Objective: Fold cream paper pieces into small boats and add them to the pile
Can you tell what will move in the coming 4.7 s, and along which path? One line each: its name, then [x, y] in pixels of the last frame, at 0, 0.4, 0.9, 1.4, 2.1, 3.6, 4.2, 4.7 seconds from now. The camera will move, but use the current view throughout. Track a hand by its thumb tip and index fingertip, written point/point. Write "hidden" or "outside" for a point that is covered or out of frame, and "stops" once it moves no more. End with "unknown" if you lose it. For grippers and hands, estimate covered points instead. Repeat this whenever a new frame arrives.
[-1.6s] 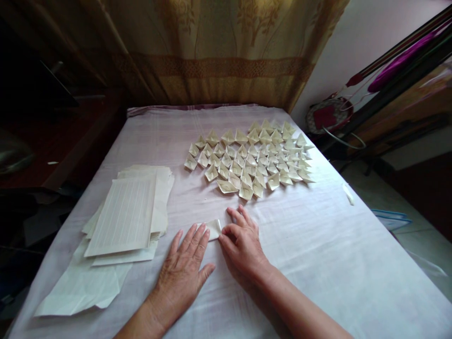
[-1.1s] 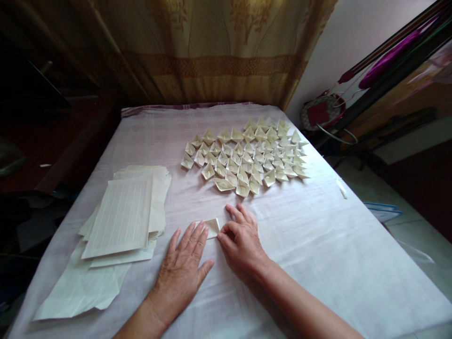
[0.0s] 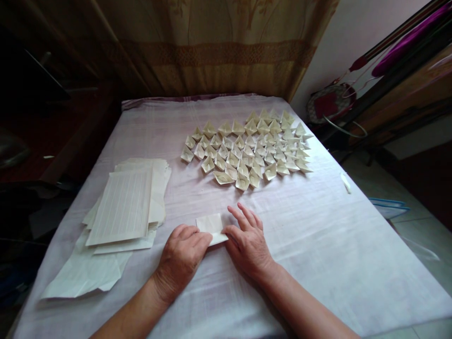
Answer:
small folded cream paper piece: [211, 230] [211, 225] [210, 224] [210, 223] [209, 223] [201, 226] [210, 222] [206, 226]
left hand: [207, 240]/[212, 241] [204, 230]/[204, 219] [203, 228]/[204, 217] [204, 237]/[212, 227] [205, 242]/[213, 227] [195, 258]/[206, 235] [213, 257]/[215, 227] [198, 262]/[205, 236]
right hand: [229, 234]/[224, 235] [224, 229]/[224, 233] [223, 227]/[223, 229] [224, 225]/[220, 221] [217, 226]/[218, 220] [208, 254]/[204, 223] [216, 252]/[212, 222] [214, 252]/[211, 223]

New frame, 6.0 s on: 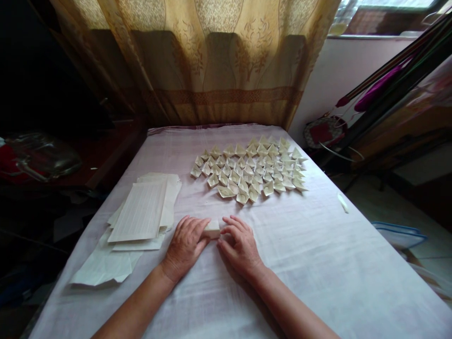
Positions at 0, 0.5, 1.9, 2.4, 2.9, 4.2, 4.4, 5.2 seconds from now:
small folded cream paper piece: [210, 229] [217, 227] [217, 226] [218, 226] [215, 217] stops
left hand: [204, 235]/[211, 223] [211, 232]/[214, 235] [213, 234]/[209, 240] [212, 231]/[208, 237] [208, 221]/[203, 224] stops
right hand: [224, 240]/[221, 235] [227, 238]/[225, 228] [232, 245]/[222, 239] [229, 249]/[219, 239] [222, 234]/[215, 229] [220, 237]/[211, 226] stops

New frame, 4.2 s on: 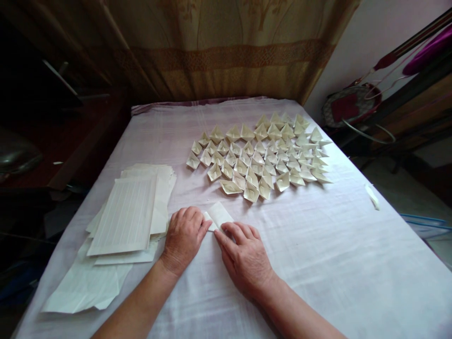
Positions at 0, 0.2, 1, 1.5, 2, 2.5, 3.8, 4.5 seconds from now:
left hand: [208, 220]/[202, 225] [208, 220]/[202, 224] [208, 220]/[202, 226] [208, 220]/[202, 225] [207, 221]/[202, 225] [199, 223]/[200, 224] [206, 250]/[212, 228] [203, 251]/[209, 227]

